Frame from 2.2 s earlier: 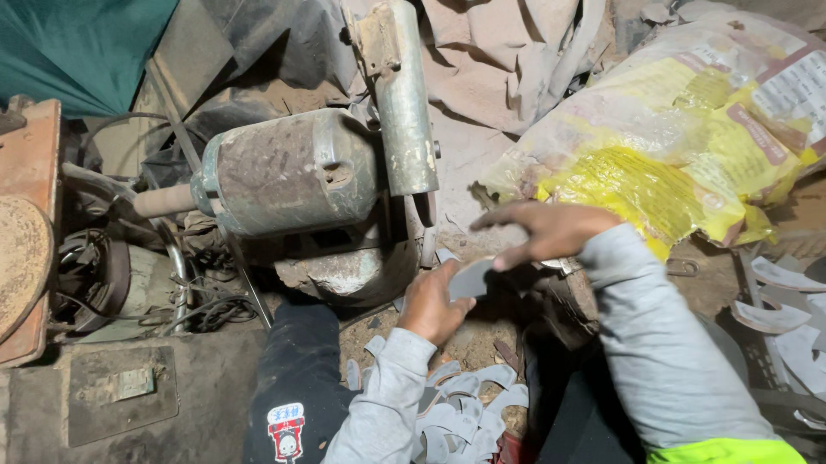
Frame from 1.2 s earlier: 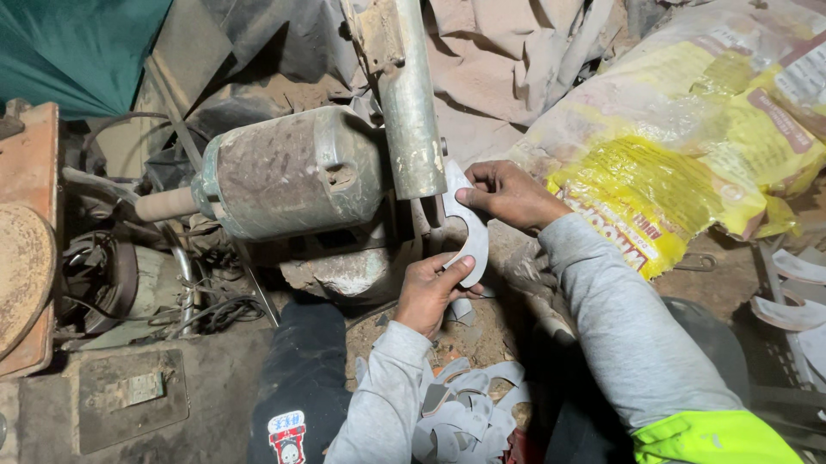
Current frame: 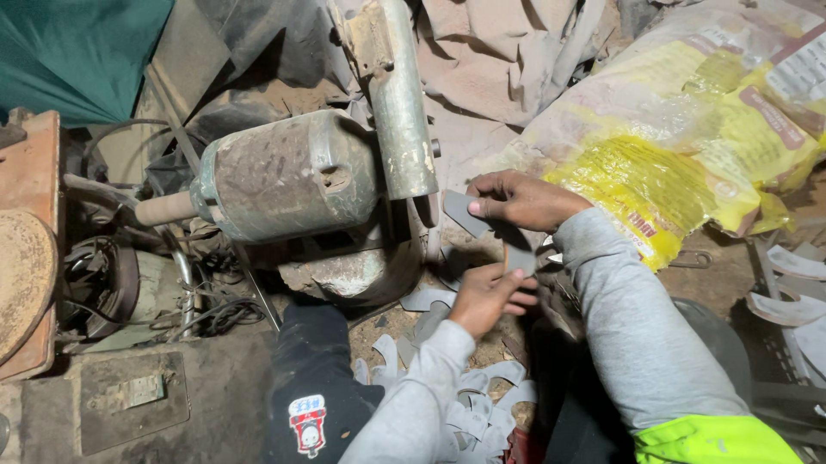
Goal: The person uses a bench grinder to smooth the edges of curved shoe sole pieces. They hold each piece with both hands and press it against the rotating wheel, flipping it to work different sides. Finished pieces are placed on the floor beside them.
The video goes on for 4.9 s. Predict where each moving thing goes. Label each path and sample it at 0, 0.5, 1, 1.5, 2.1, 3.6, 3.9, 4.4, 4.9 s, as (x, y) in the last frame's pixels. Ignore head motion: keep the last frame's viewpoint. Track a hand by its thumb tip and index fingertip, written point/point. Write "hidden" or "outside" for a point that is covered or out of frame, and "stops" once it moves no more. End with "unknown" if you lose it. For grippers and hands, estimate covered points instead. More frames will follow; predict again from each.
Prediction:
curved grey shoe sole piece with orange-striped edge: (501, 229) (503, 220) (501, 218) (498, 214) (472, 230) (464, 235) (462, 221) (465, 237) (466, 255)
left hand: (519, 270)/(527, 269) (539, 253)/(547, 255) (540, 250)/(545, 260) (523, 252)/(535, 251) (458, 263)/(475, 260) (485, 256)/(494, 244) (481, 236)/(491, 224) (482, 252)/(493, 239) (484, 289)/(486, 273)
right hand: (471, 211)/(472, 213) (462, 201)/(469, 203) (461, 199)/(470, 201) (460, 192)/(466, 192) (453, 188)/(464, 197) (456, 190)/(471, 200) (447, 173)/(459, 183) (448, 187)/(468, 193) (466, 224)/(470, 224)

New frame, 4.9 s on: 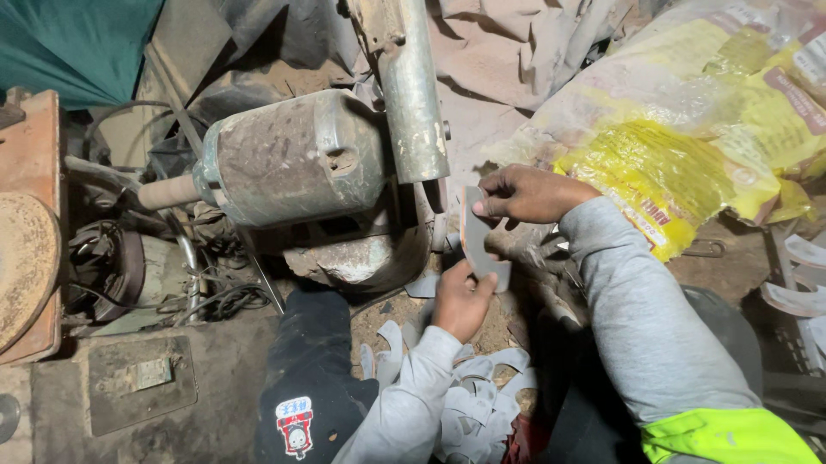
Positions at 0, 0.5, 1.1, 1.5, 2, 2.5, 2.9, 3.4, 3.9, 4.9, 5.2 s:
curved grey shoe sole piece with orange-striped edge: (475, 241) (473, 223) (470, 197) (475, 246) (473, 227) (470, 252) (496, 241) (461, 193) (453, 192) stops
left hand: (493, 276)/(494, 260) (493, 241)/(507, 229) (484, 213)/(500, 203) (488, 285)/(490, 271) (450, 263)/(453, 250) (459, 270)/(468, 261) (493, 274)/(469, 240) (470, 239)/(463, 217) (461, 230)/(465, 221) (461, 235)/(456, 214) (458, 230)/(457, 212)
right hand: (476, 209)/(479, 210) (457, 176)/(474, 183) (451, 148)/(472, 161) (487, 228)/(489, 221) (517, 225)/(520, 214) (500, 247)/(487, 226) (495, 229)/(494, 225) (469, 200)/(466, 190) (460, 195)/(459, 178) (461, 203)/(463, 184) (456, 195)/(458, 174)

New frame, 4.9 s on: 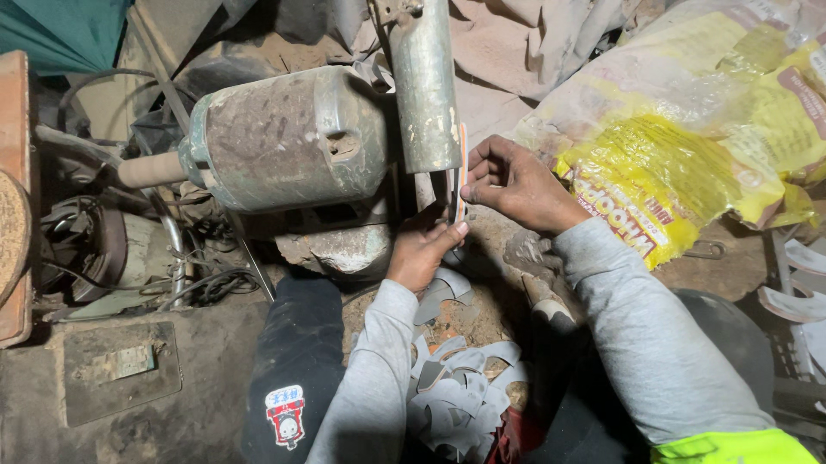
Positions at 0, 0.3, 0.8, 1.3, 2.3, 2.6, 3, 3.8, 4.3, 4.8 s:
curved grey shoe sole piece with orange-striped edge: (461, 180) (457, 185) (461, 188) (456, 186) (461, 233) (473, 222) (458, 208) (459, 215) (461, 209) (481, 242)
left hand: (463, 228)/(458, 205) (461, 222)/(459, 203) (461, 234)/(455, 211) (459, 224)/(460, 204) (474, 282)/(466, 242) (469, 269)/(452, 227) (467, 252)/(461, 216) (474, 269)/(466, 231) (472, 254)/(465, 220) (458, 281)/(447, 239)
right hand: (466, 194)/(468, 174) (461, 185)/(464, 163) (464, 202)/(466, 179) (462, 188)/(465, 162) (469, 251)/(472, 224) (480, 240)/(473, 206) (462, 212)/(463, 186) (466, 232)/(469, 205) (464, 208)/(467, 190) (503, 255)/(482, 202)

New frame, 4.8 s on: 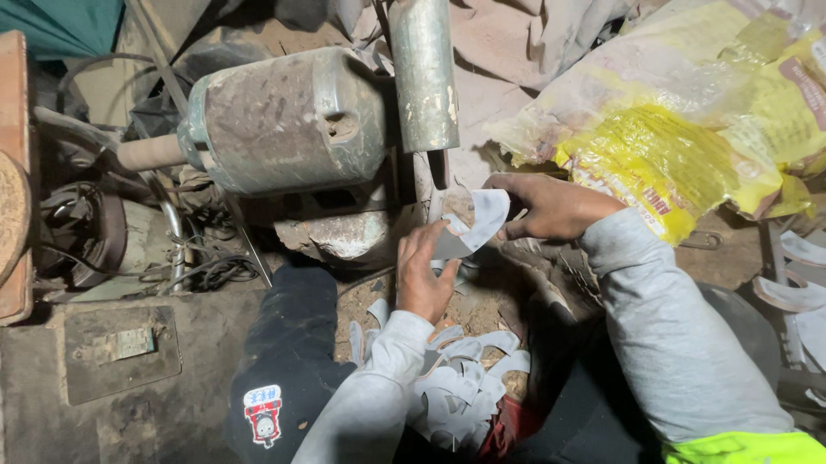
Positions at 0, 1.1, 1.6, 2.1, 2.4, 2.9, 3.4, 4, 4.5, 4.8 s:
curved grey shoe sole piece with orange-striped edge: (478, 227) (466, 165) (454, 176) (465, 167) (453, 174) (468, 172) (454, 186) (465, 184) (455, 197) (456, 214)
left hand: (455, 266)/(444, 224) (465, 216)/(465, 193) (457, 212)/(465, 195) (463, 220)/(463, 199) (455, 214)/(462, 193) (465, 226)/(455, 196) (457, 228)/(461, 203) (468, 240)/(457, 211) (457, 225)/(463, 206) (460, 252)/(465, 233)
right hand: (499, 239)/(480, 186) (470, 180)/(471, 160) (460, 177)/(464, 159) (466, 183)/(467, 155) (460, 178)/(467, 152) (468, 192)/(470, 166) (458, 195)/(464, 176) (467, 202)/(472, 179) (457, 186)/(461, 170) (457, 215)/(464, 200)

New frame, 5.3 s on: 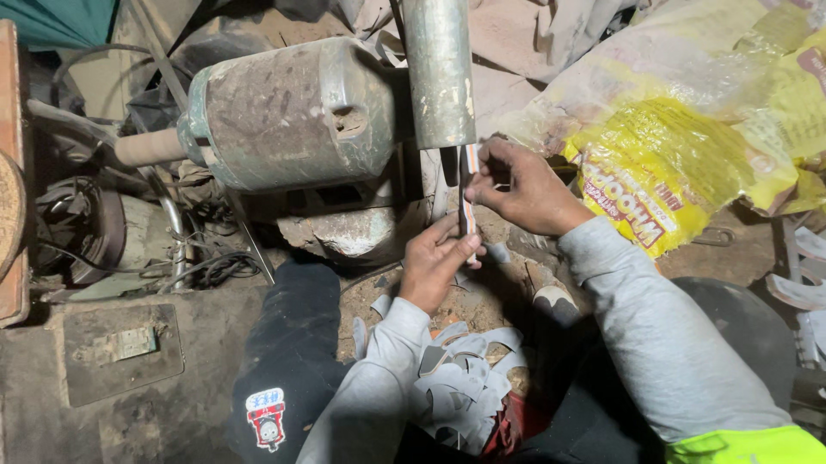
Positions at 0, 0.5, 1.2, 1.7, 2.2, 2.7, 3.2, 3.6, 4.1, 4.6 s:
curved grey shoe sole piece with orange-striped edge: (469, 197) (468, 220) (464, 186) (456, 216) (475, 194) (469, 207) (486, 233) (483, 256) (513, 247) (476, 175)
left hand: (474, 242)/(471, 218) (477, 266)/(460, 236) (468, 225)/(472, 198) (450, 257)/(424, 228) (480, 246)/(456, 208) (479, 256)/(463, 223) (444, 254)/(441, 236) (437, 261)/(440, 249) (499, 296)/(490, 254) (482, 225)/(466, 196)
right hand: (470, 196)/(477, 172) (476, 228)/(477, 199) (472, 178)/(478, 162) (487, 235)/(474, 203) (496, 202)/(493, 165) (474, 215)/(478, 193) (515, 251)/(504, 225) (527, 263)/(494, 220) (520, 218)/(517, 206) (484, 192)/(488, 171)

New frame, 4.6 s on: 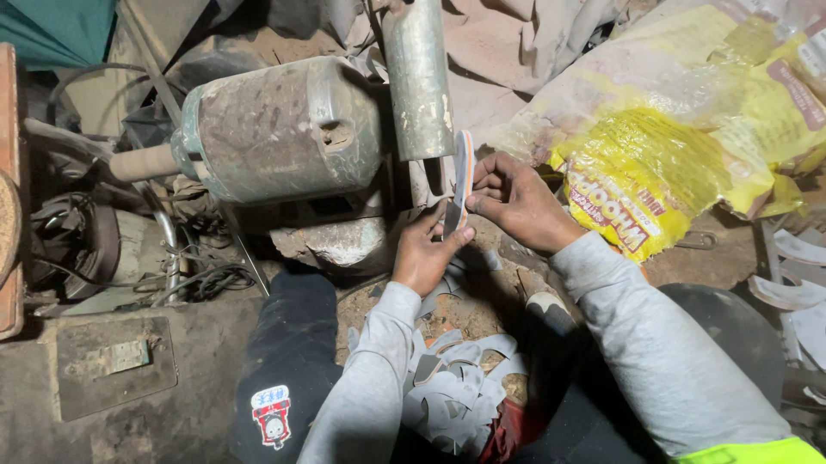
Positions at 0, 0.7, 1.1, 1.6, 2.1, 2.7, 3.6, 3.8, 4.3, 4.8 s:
curved grey shoe sole piece with orange-striped edge: (462, 184) (450, 180) (450, 182) (457, 173) (450, 182) (450, 252) (459, 213) (451, 186) (473, 297) (514, 257)
left hand: (470, 233)/(454, 205) (462, 212)/(460, 194) (459, 213)/(462, 209) (463, 219)/(456, 197) (460, 211)/(461, 199) (448, 283)/(435, 242) (460, 262)/(443, 220) (463, 242)/(455, 209) (454, 342)/(454, 301) (461, 376)/(462, 354)
right hand: (469, 201)/(473, 181) (456, 186)/(458, 158) (453, 185)/(458, 158) (463, 193)/(465, 167) (455, 185)/(461, 159) (473, 267)/(467, 250) (474, 216)/(465, 193) (463, 196)/(458, 179) (486, 273)/(490, 263) (498, 242)/(517, 226)

